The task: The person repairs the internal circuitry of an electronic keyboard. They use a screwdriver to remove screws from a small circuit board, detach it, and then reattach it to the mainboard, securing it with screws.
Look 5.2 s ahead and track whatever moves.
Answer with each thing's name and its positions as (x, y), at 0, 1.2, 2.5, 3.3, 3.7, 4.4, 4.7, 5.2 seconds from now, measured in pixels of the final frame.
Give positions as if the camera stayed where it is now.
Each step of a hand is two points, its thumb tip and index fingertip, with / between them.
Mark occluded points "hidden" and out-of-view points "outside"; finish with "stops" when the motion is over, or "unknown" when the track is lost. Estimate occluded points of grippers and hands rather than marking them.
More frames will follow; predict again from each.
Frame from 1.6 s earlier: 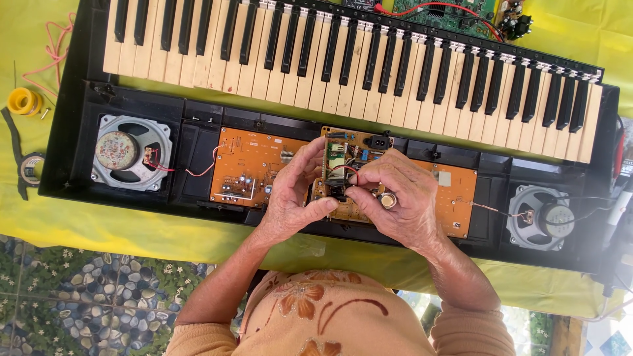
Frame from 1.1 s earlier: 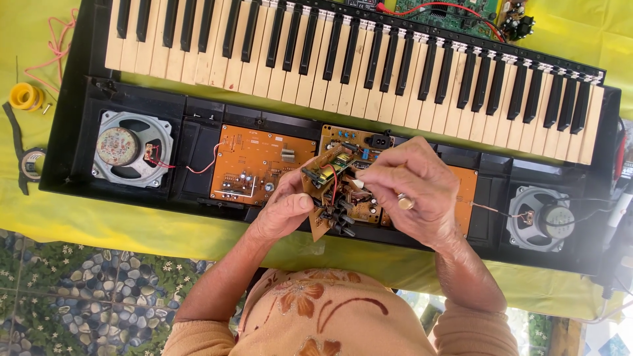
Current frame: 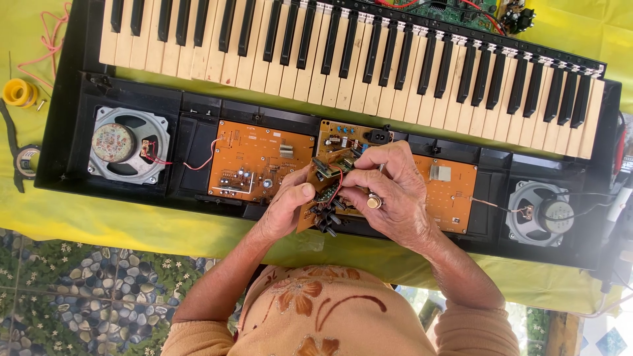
metal screwdriver with brass cap: (373, 200) (377, 177) (385, 190) (389, 182) (440, 216) (392, 205) (389, 202) (378, 211)
left hand: (325, 186)/(344, 160) (334, 181)/(347, 159) (295, 162)/(325, 167) (305, 162)/(343, 157) (302, 160)/(348, 154) (307, 178)/(309, 169) (303, 164)/(331, 156) (297, 168)/(323, 166)
right hand: (340, 180)/(342, 176) (350, 172)/(358, 162) (357, 166)/(353, 163) (368, 166)/(359, 162) (441, 255)/(431, 211) (373, 220)/(372, 209) (374, 217)/(373, 207) (367, 227)/(364, 219)

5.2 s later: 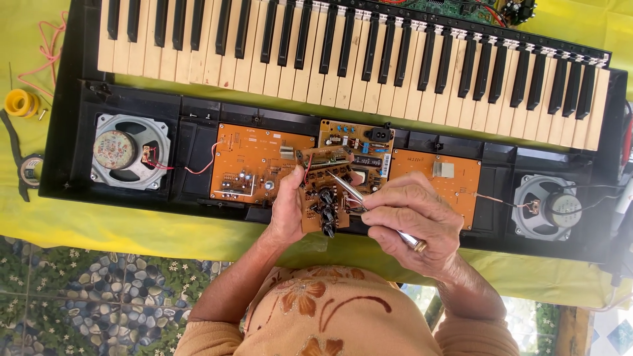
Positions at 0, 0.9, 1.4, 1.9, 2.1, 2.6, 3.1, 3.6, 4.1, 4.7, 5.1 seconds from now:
small brown circuit board with knobs: (323, 188) (336, 111) (335, 86) (332, 97) (334, 102) (329, 96) (331, 102) (328, 96) (322, 91) stops
metal screwdriver with brass cap: (378, 211) (413, 169) (403, 153) (372, 152) (374, 160) (372, 160) (365, 161) (366, 160) (357, 161) (365, 155) (366, 157)
left hand: (297, 169)/(323, 165) (323, 75)/(366, 81) (310, 59)/(366, 58) (305, 70)/(362, 70) (309, 73)/(363, 76) (305, 73)/(356, 70) (307, 75)/(359, 72) (302, 68)/(353, 66) (293, 61)/(344, 57) (290, 61)/(339, 54) (295, 64)/(342, 60)
right hand: (368, 227)/(364, 219) (416, 175)/(406, 176) (401, 163)/(396, 162) (362, 169)/(361, 164) (366, 176)/(364, 169) (365, 191)/(361, 180) (355, 182)/(353, 175) (359, 189)/(355, 180) (344, 185)/(351, 183) (354, 185)/(358, 181) (353, 186)/(359, 181)

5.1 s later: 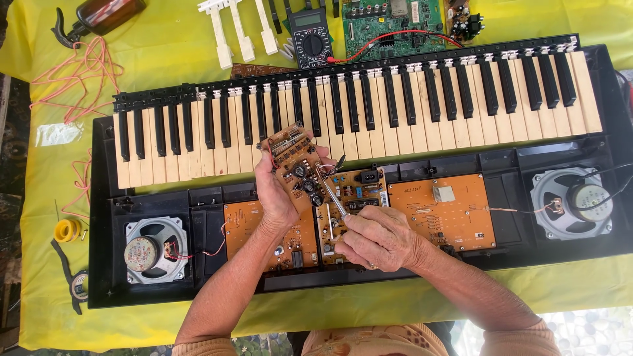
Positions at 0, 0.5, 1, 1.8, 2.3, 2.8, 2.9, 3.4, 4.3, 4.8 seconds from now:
metal screwdriver with brass cap: (346, 216) (351, 214) (347, 213) (343, 228) (342, 231) (343, 232) (343, 234) (341, 235) (341, 236) (356, 228)
left hand: (265, 150)/(308, 131) (269, 145)/(315, 135) (273, 146)/(320, 137) (262, 142)/(311, 130) (255, 141)/(309, 130) (258, 145)/(311, 134) (256, 145)/(310, 133) (255, 143)/(308, 134) stops
right hand: (340, 246)/(346, 239) (346, 243)/(351, 235) (336, 242)/(343, 235) (339, 259)/(345, 251) (341, 264)/(346, 255) (343, 264)/(347, 255) (344, 265)/(346, 256) (342, 266)/(346, 258) (339, 264)/(344, 256) (352, 260)/(359, 244)

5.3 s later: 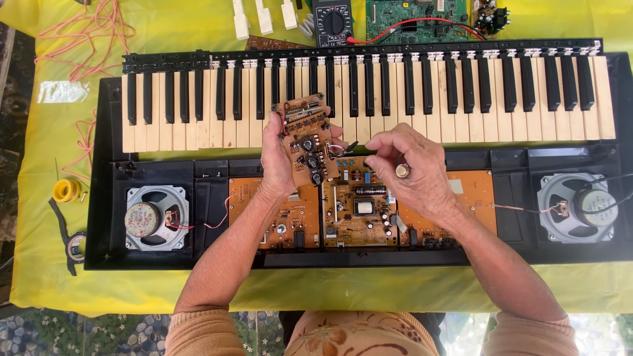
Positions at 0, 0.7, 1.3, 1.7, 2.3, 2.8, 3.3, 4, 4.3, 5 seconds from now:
small brown circuit board with knobs: (308, 139) (311, 142) (334, 136) (358, 41) (274, 44) (275, 46) (323, 13) (345, 12) (331, 12) (298, 13)
metal screwdriver with brass cap: (403, 170) (366, 154) (387, 130) (409, 36) outside outside outside hidden hidden hidden
left hand: (273, 113)/(326, 108) (269, 114)/(319, 108) (297, 135)/(328, 115) (326, 151)/(334, 131) (368, 205)/(369, 174) (371, 203)/(370, 176) (374, 201)/(371, 176) (372, 195)/(368, 174) (370, 195)/(366, 174) (371, 197)/(365, 169)
right hand: (368, 155)/(371, 145) (333, 147)/(333, 142) (356, 129)/(359, 137) (379, 28)/(391, 38) (289, 26)/(298, 14) (279, 35)/(291, 9) (339, 9)/outside outside unknown

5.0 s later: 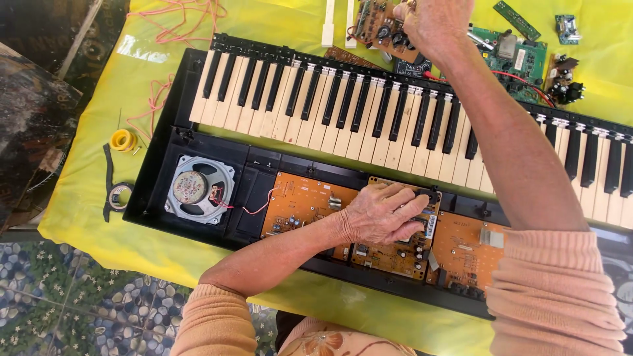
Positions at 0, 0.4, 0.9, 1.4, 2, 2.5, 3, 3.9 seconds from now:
small brown circuit board with knobs: (384, 36) (367, 32) (345, 54) (322, 14) (297, 14) (306, 38) stops
metal screwdriver with brass cap: hidden (451, 41) (376, 5) outside outside (362, 1) (412, 14) hidden
left hand: (424, 226)/(425, 198) (423, 226)/(422, 201) (423, 224)/(424, 202) (424, 228)/(426, 204) (420, 232)/(405, 216) (417, 231)/(403, 222) (437, 233)/(436, 212) (447, 225)/(449, 198)

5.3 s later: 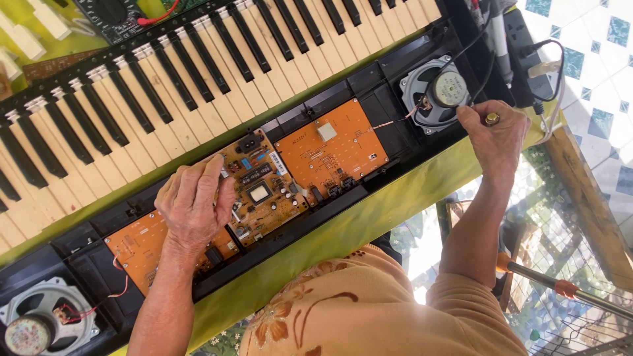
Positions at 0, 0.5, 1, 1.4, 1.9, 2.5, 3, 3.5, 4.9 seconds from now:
metal screwdriver with brass cap: (492, 119) (480, 131) (489, 129) (487, 139) (482, 146) (401, 102) (390, 92) (303, 134) (280, 132)
left hand: (228, 179)/(220, 158) (189, 174)/(183, 154) (163, 213)/(149, 198) (125, 307)/(104, 294) (160, 307)/(122, 303) (291, 193)/(288, 164) (284, 141)/(289, 133) (257, 140)/(265, 134) (277, 135)/(276, 140)
right hand: (463, 110)/(468, 121) (448, 127)/(462, 131) (459, 127)/(468, 126) (460, 138)/(467, 132) (458, 144)/(459, 131) (396, 92)/(390, 85) (382, 79)/(384, 88) (303, 136)/(304, 131) (274, 134)/(278, 124)

